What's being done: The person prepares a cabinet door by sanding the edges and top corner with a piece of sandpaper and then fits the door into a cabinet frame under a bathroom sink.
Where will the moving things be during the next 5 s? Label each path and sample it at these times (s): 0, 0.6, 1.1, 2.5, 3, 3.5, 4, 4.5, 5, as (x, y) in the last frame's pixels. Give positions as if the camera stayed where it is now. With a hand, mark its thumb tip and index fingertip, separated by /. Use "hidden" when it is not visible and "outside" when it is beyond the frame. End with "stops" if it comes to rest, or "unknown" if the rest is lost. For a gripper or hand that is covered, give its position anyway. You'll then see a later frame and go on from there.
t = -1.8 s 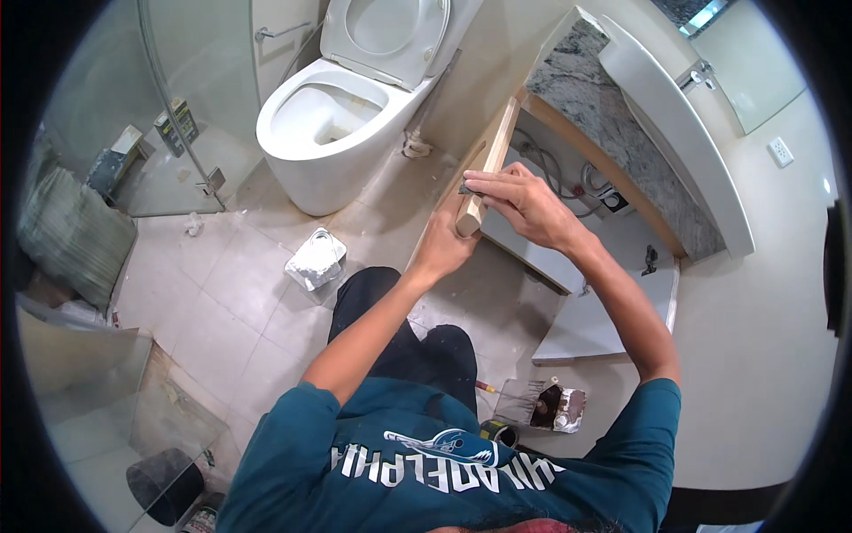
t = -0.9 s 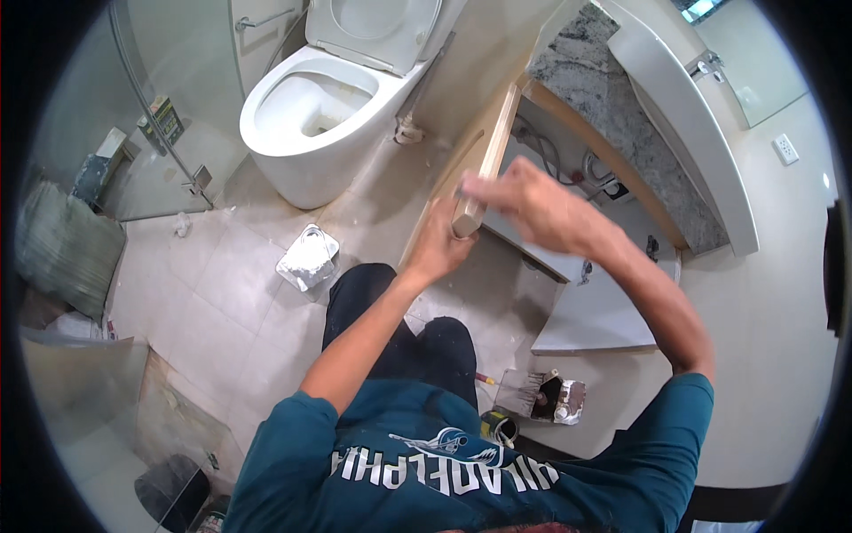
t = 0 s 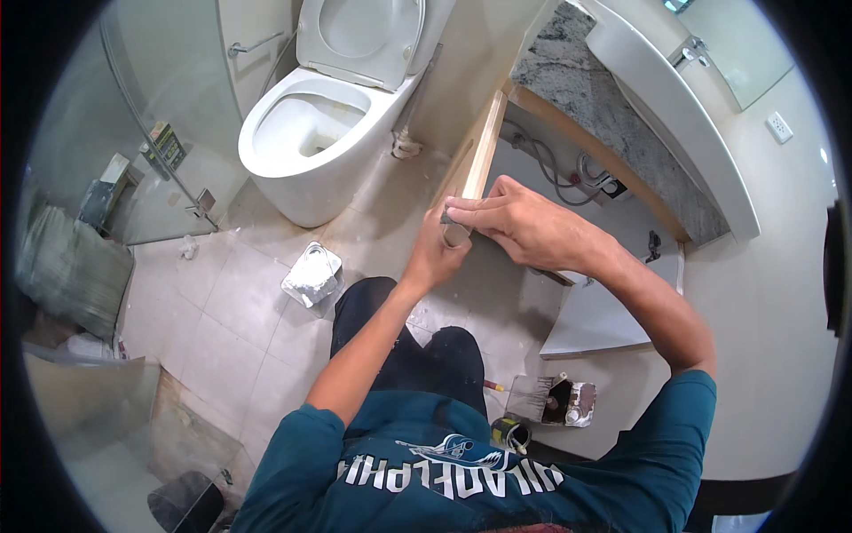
light wooden cabinet door: (471, 163) (469, 167) (469, 169) (464, 178) (470, 178) (470, 180) (468, 182) (468, 178) (462, 177)
gray piece of sandpaper: (447, 216) (453, 191) (447, 215) (460, 159) (478, 110) (480, 122) (483, 112) (477, 127) (467, 138)
right hand: (502, 213)/(460, 199) (501, 205)/(466, 188) (498, 209)/(457, 197) (504, 154)/(470, 150) (498, 117)/(477, 106) (511, 136)/(483, 130) (516, 128)/(483, 116) (514, 135)/(486, 125) (501, 135)/(477, 129)

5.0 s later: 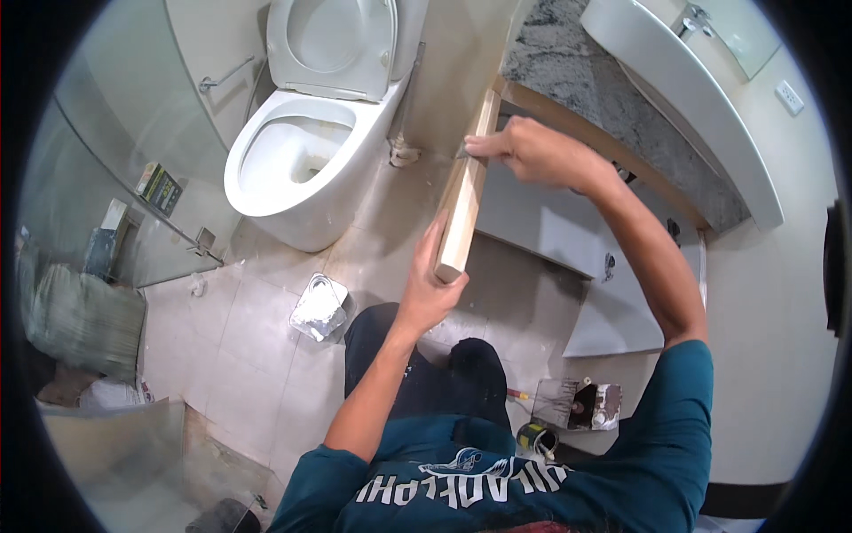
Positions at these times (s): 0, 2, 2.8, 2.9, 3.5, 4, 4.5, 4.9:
light wooden cabinet door: (463, 191) (470, 199) (468, 201) (468, 201) (469, 208) (472, 207) (469, 196) (454, 203)
gray piece of sandpaper: (462, 151) (475, 135) (582, 306) (594, 331) (579, 345) (577, 347) (594, 353) (599, 294)
left hand: (464, 272)/(447, 214) (464, 275)/(446, 214) (436, 96)/(468, 74) (442, 97)/(458, 69) (459, 156)/(504, 137) (460, 224)/(452, 214) (499, 227)/(481, 235) (494, 274)/(484, 242)
right hand: (499, 143)/(472, 140) (504, 124)/(473, 115) (591, 329)/(591, 306) (598, 348)/(599, 329) (591, 353)/(586, 337) (589, 355)/(583, 336) (605, 362)/(601, 342) (616, 303)/(608, 273)

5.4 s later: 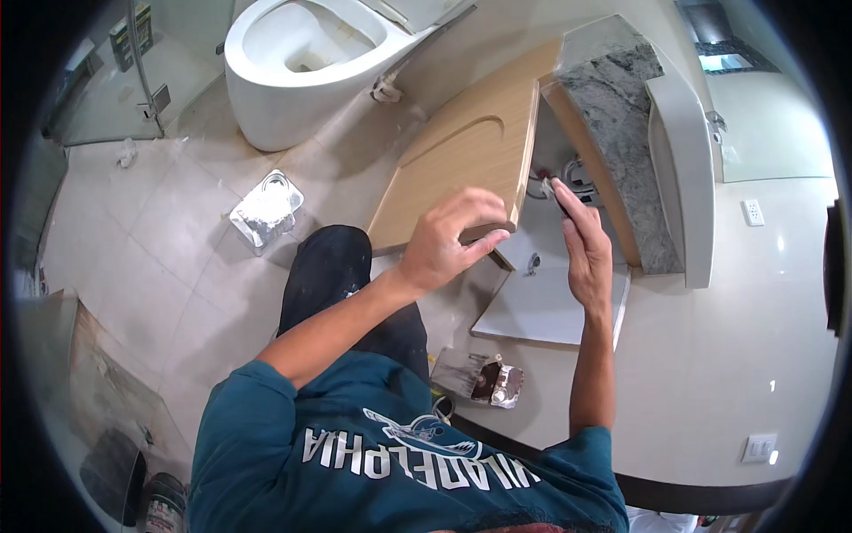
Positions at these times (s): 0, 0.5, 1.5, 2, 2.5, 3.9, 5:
light wooden cabinet door: (459, 157) (453, 155) (453, 160) (456, 152) (461, 163) (455, 147) (477, 139)
gray piece of sandpaper: (552, 195) (496, 205) (499, 171) (495, 191) (509, 127) (499, 134) (538, 71)
left hand: (502, 243)/(500, 199) (490, 228)/(477, 169) (485, 226)/(475, 169) (484, 223)/(474, 165) (484, 228)/(479, 167) (473, 221)/(466, 162) (477, 223)/(481, 157)
right hand: (563, 219)/(555, 187) (534, 233)/(508, 199) (530, 217)/(506, 184) (536, 211)/(508, 182) (540, 159)/(514, 133) (542, 159)/(510, 131) (560, 114)/(554, 81)

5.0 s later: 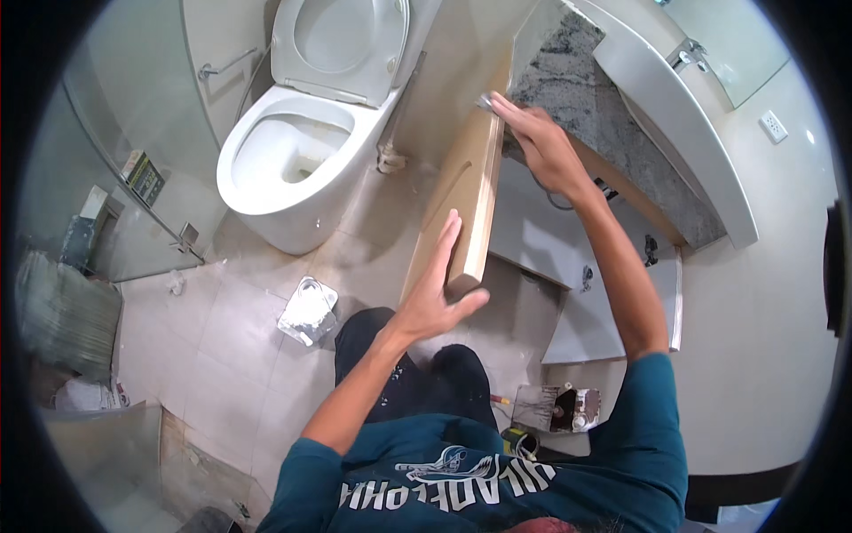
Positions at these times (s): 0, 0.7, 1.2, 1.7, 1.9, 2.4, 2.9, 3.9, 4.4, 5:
light wooden cabinet door: (461, 196) (481, 211) (482, 232) (501, 246) (507, 246) (513, 279) (538, 265) (545, 233) (536, 228) (525, 217)
gray piece of sandpaper: (485, 103) (580, 370) (558, 362) (545, 342) (540, 330) (543, 369) (534, 368) (558, 289) (530, 378) (523, 368)
left hand: (475, 287)/(460, 219) (456, 138)/(466, 106) (479, 281)/(500, 249) (479, 282)/(494, 253) (462, 276)/(470, 251) (521, 287)/(529, 263) (576, 264)/(594, 245) (601, 258)/(607, 234) (604, 244)/(613, 229) (581, 224)/(599, 206)
right hand: (528, 136)/(505, 105) (586, 372)/(582, 358) (567, 362)/(560, 349) (557, 346)/(551, 328) (549, 341)/(546, 321) (551, 373)/(551, 352) (544, 369)/(542, 354) (555, 291)/(566, 289) (533, 383)/(538, 376) (530, 369)/(527, 364)

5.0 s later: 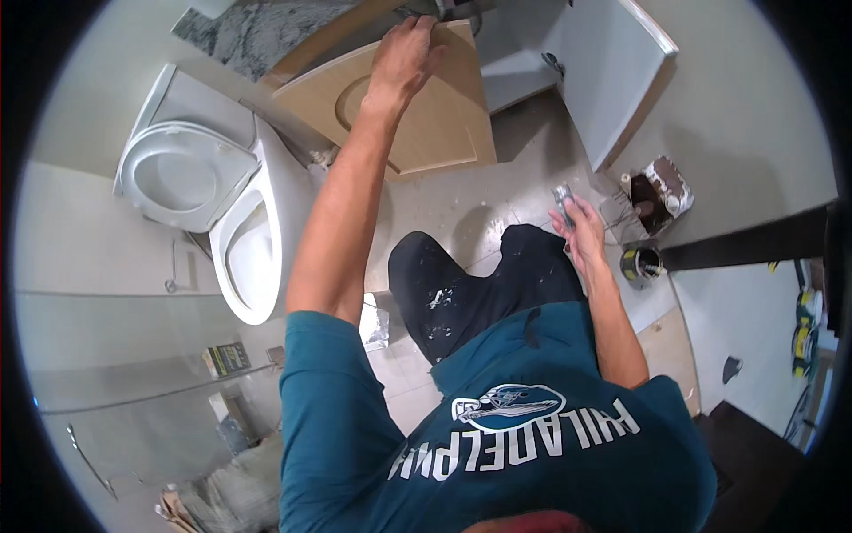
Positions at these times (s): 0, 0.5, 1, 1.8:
light wooden cabinet door: (399, 104) (398, 100) (397, 94) (416, 94)
gray piece of sandpaper: (564, 205) (567, 218) (555, 211) (599, 284)
left hand: (443, 50)/(435, 20) (415, 33)/(410, 9) (394, 38)/(395, 12) (376, 103)/(359, 64)
right hand: (568, 201)/(567, 197) (564, 208)/(565, 210) (545, 193)/(550, 187) (597, 272)/(603, 267)

